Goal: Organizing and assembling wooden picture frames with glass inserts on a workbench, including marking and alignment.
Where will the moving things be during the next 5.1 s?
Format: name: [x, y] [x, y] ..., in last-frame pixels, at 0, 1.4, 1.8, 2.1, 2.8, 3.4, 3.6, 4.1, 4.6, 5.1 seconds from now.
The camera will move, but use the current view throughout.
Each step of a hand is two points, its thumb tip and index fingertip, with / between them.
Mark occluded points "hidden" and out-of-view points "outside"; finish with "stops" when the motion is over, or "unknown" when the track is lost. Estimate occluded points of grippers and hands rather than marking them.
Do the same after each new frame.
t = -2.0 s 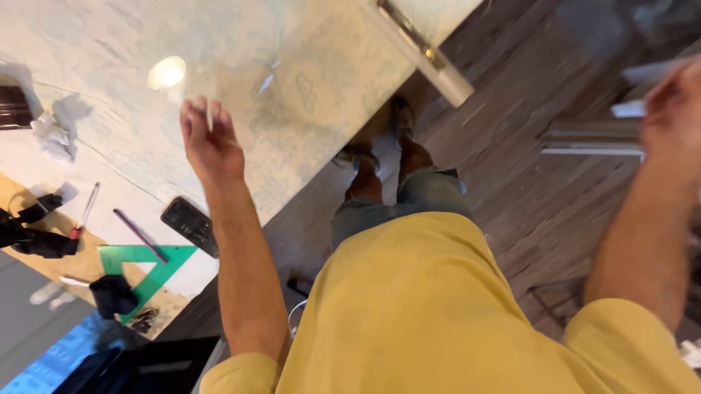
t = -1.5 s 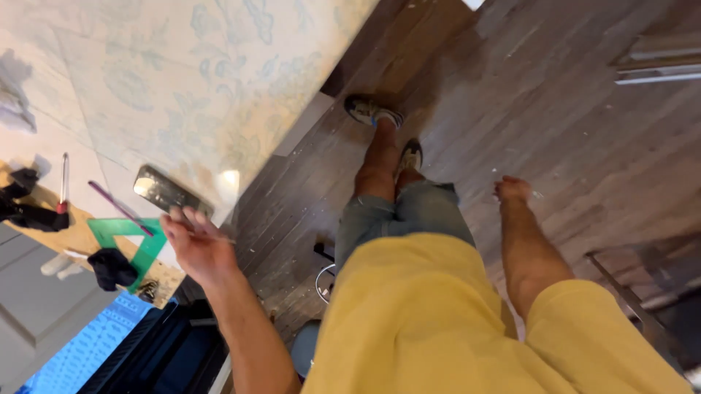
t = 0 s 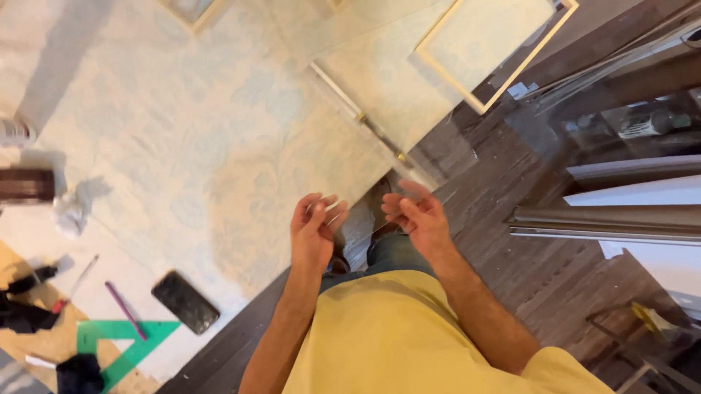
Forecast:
wooden picture frame: [495, 38] [379, 87] [280, 188] [271, 192] [276, 190] [264, 196] [267, 196] [315, 167] [528, 114] [525, 98]
large glass sheet: [422, 71] [422, 71] [422, 71] [422, 71] [422, 71] [422, 71] [422, 71] [422, 71] [422, 71] outside
small glass pane: [389, 142] [605, 99] [275, 199] [268, 202] [271, 195] [262, 196] [266, 196] [314, 166] [528, 112] [526, 96]
left hand: [320, 206]/[318, 197] [282, 103]/[277, 89] [223, 235]/[217, 231] [214, 249]/[197, 237] [228, 244]/[208, 231] [217, 246]/[199, 232] [217, 246]/[204, 234] [237, 200]/[227, 178] [299, 25]/[284, 33] [335, 1]/outside
right hand: [405, 204]/[404, 183] [629, 158]/[656, 130] [346, 204]/[343, 188] [306, 225]/[303, 210] [304, 214]/[306, 209] [337, 166]/[342, 163] [334, 171]/[340, 169] [404, 174]/[401, 172] [581, 167]/[574, 158] [584, 137]/[575, 133]

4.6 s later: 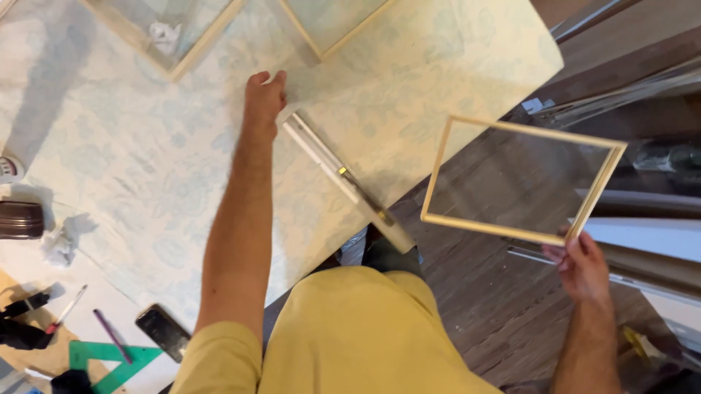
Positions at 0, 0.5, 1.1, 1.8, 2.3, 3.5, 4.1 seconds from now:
wooden picture frame: [520, 178] [520, 158] [442, 63] stops
large glass sheet: [383, 71] [395, 38] [230, 223] [245, 243] [231, 225] [229, 223] [220, 224]
small glass pane: [520, 178] [520, 158] [442, 63] stops
metal straightedge with glass cutter: [348, 181] [348, 181] [348, 181] [345, 165] [366, 150] [370, 156] [370, 156]
left hand: [282, 74]/[268, 75] [312, 71]/[303, 51] [176, 336]/[153, 311] [189, 347]/[171, 330] [204, 306]/[191, 288] [114, 230]/[100, 223] [113, 231]/[99, 224]
right hand: [569, 239]/[564, 227] [579, 204]/[571, 196] [526, 64]/[524, 71] [353, 198]/[344, 181] [370, 183]/[363, 166] [314, 216]/[315, 189] [311, 206]/[313, 182]

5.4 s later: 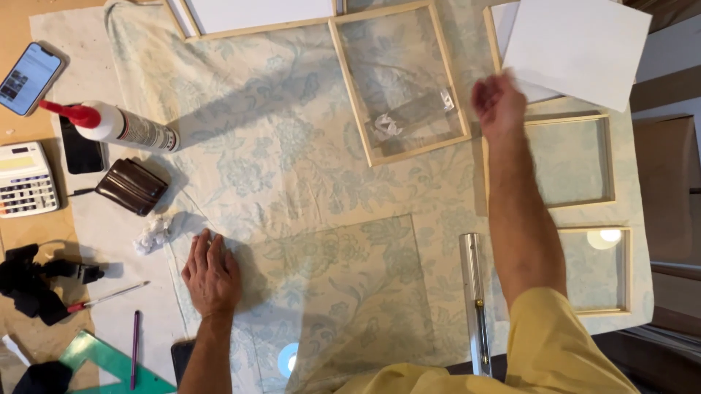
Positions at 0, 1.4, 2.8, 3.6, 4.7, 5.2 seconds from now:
wooden picture frame: [399, 83] [293, 283] [286, 291] [290, 300] [301, 297] [301, 297]
left hand: [224, 250]/[219, 235] [226, 251]/[229, 235] [232, 313]/[224, 299] [234, 314]/[227, 300] [242, 309]/[227, 294] [241, 308]/[230, 293]
right hand: [504, 75]/[491, 83] [342, 346]/[349, 345] [423, 349]/[431, 343] [424, 351]/[431, 347] unknown

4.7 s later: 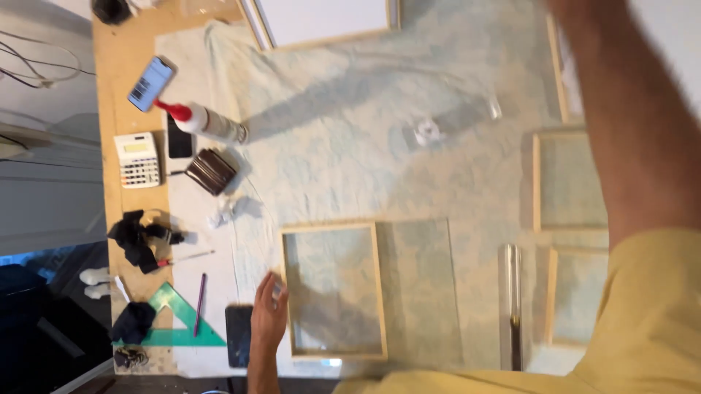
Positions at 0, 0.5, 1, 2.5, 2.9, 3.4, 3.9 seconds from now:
wooden picture frame: [333, 290] [333, 290] [333, 290] [274, 329] [284, 329] [285, 330] [283, 318]
narrow wooden picture frame: hidden hidden [479, 174] [420, 288] [415, 289] stops
left hand: [284, 291]/[274, 276] [284, 290]/[277, 276] [299, 296]/[280, 278] [254, 356]/[248, 353] [258, 354]/[256, 353] [264, 352]/[258, 348] [262, 347]/[259, 344]

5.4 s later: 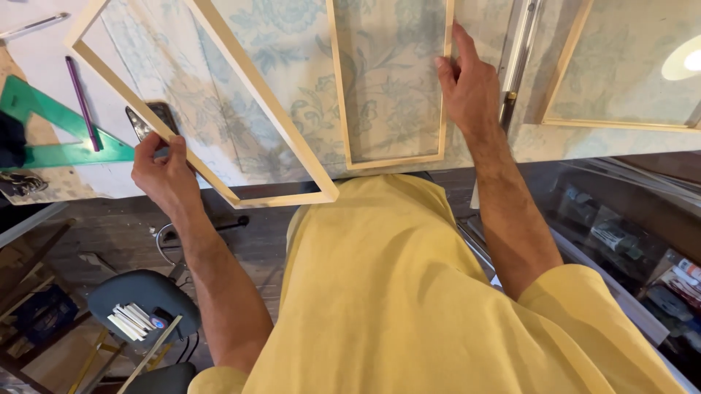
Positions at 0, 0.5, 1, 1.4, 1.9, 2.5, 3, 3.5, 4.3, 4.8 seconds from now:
wooden picture frame: [197, 93] [211, 100] [264, 87] [270, 79] [274, 79] [275, 78] [277, 78] [272, 70] [281, 66] [281, 66]
narrow wooden picture frame: [392, 71] [392, 76] [393, 76] [394, 77] [397, 80] [409, 82] [408, 81] [467, 18] outside hidden
left hand: [175, 137]/[171, 137] [184, 135]/[177, 135] [199, 97]/[195, 101] [209, 85]/[193, 75] [214, 87]/[194, 72] [215, 86]/[194, 71] [219, 86]/[194, 69] [225, 88]/[199, 71] [218, 49]/[204, 70] [225, 53]/[205, 61]
right hand: [439, 58]/[455, 27] [441, 61]/[454, 32] [439, 60]/[452, 30] [440, 63]/[453, 34] [442, 64]/[460, 32] [454, 68]/[471, 36] [452, 68]/[471, 36] [506, 45]/[514, 24] outside unknown

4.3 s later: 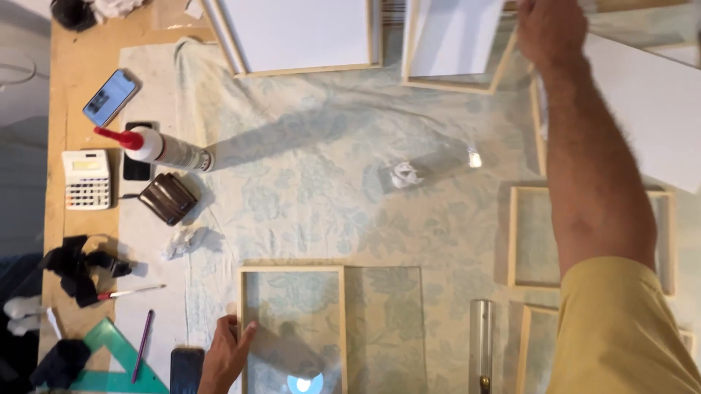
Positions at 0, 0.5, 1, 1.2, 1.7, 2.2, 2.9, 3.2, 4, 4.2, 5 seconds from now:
wooden picture frame: [292, 334] [292, 334] [292, 334] [292, 334] [292, 334] [289, 335] [294, 80] [300, 42] [293, 54] [297, 58] [626, 174]
narrow wooden picture frame: [460, 38] hidden hidden hidden [422, 73] stops
left hand: [252, 320]/[238, 325] [257, 323]/[241, 319] [249, 320]/[239, 316] [239, 323]/[234, 318] [219, 314]/[224, 310] [210, 266]/[206, 256] stops

